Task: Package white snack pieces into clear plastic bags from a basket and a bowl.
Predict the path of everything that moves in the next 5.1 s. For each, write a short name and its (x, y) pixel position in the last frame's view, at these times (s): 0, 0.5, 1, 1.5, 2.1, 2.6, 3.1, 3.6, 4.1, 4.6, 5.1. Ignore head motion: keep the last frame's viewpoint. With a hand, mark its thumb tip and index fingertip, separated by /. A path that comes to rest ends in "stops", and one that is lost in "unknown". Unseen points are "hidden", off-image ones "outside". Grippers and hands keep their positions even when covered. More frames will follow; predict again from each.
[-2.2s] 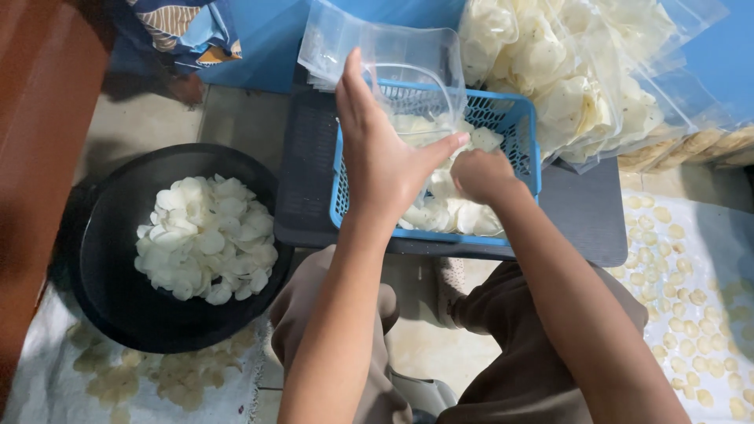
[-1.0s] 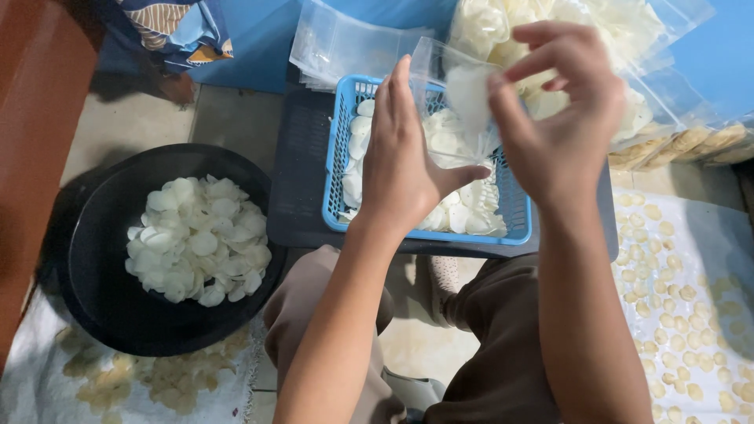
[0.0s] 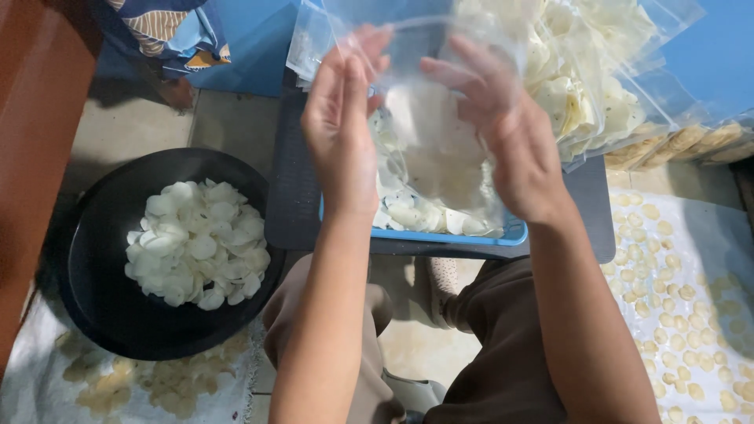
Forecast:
clear plastic zip bag: (432, 118) (439, 114) (467, 97) (484, 110) (527, 84) (515, 84) (501, 83) (501, 89) (480, 97) (467, 103) (453, 173)
left hand: (354, 68)/(362, 30) (358, 68)/(390, 57) (389, 74)/(419, 44) (382, 77)/(401, 58) (431, 121)/(428, 118) (436, 133)/(433, 128) (394, 126)/(434, 132) (411, 106)/(445, 90) (402, 98)/(428, 75) (386, 92)/(411, 63) (459, 119)/(438, 87)
right hand: (498, 99)/(463, 42) (451, 122)/(463, 74) (445, 156)/(447, 65) (491, 118)/(495, 71) (586, 56)/(614, 16) (566, 60)/(594, 24) (491, 115)/(523, 33) (589, 75)/(520, 25) (545, 97)/(518, 19) (542, 93)/(507, 26) (439, 173)/(435, 91)

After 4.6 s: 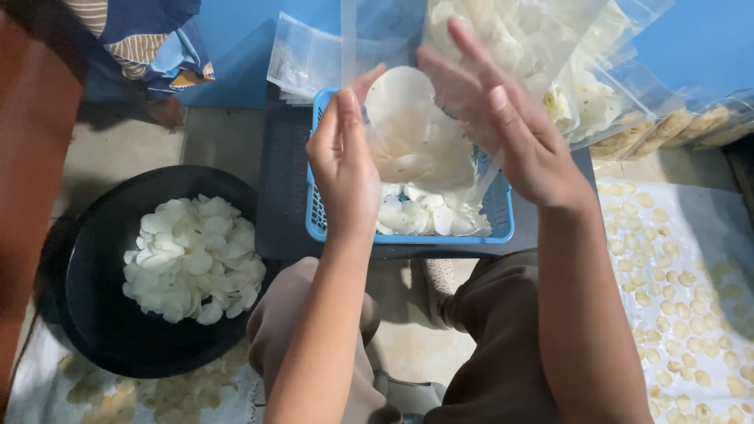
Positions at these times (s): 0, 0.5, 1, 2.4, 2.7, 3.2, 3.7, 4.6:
clear plastic zip bag: (430, 106) (427, 174) (423, 173) (397, 171) (396, 178) (387, 170) (383, 180) (396, 177)
white snack chip: hidden hidden hidden (491, 138) (401, 142) hidden hidden hidden
left hand: (351, 99)/(376, 70) (426, 122)/(406, 90) (387, 129)/(392, 130) (369, 146)/(385, 136) (372, 146)/(401, 128) (346, 151)/(388, 132) (347, 166)/(380, 148) (357, 156)/(386, 135)
right hand: (497, 93)/(461, 28) (414, 175)/(403, 95) (459, 123)/(443, 110) (494, 139)/(500, 127) (411, 138)/(411, 133) (460, 125)/(455, 129) (432, 163)/(436, 149) (460, 122)/(468, 107)

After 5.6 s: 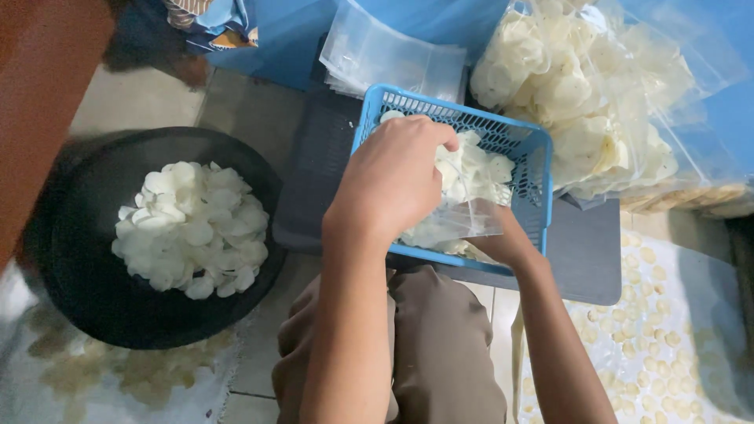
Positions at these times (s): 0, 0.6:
right hand: (463, 234)/(462, 216) (499, 228)/(491, 208)

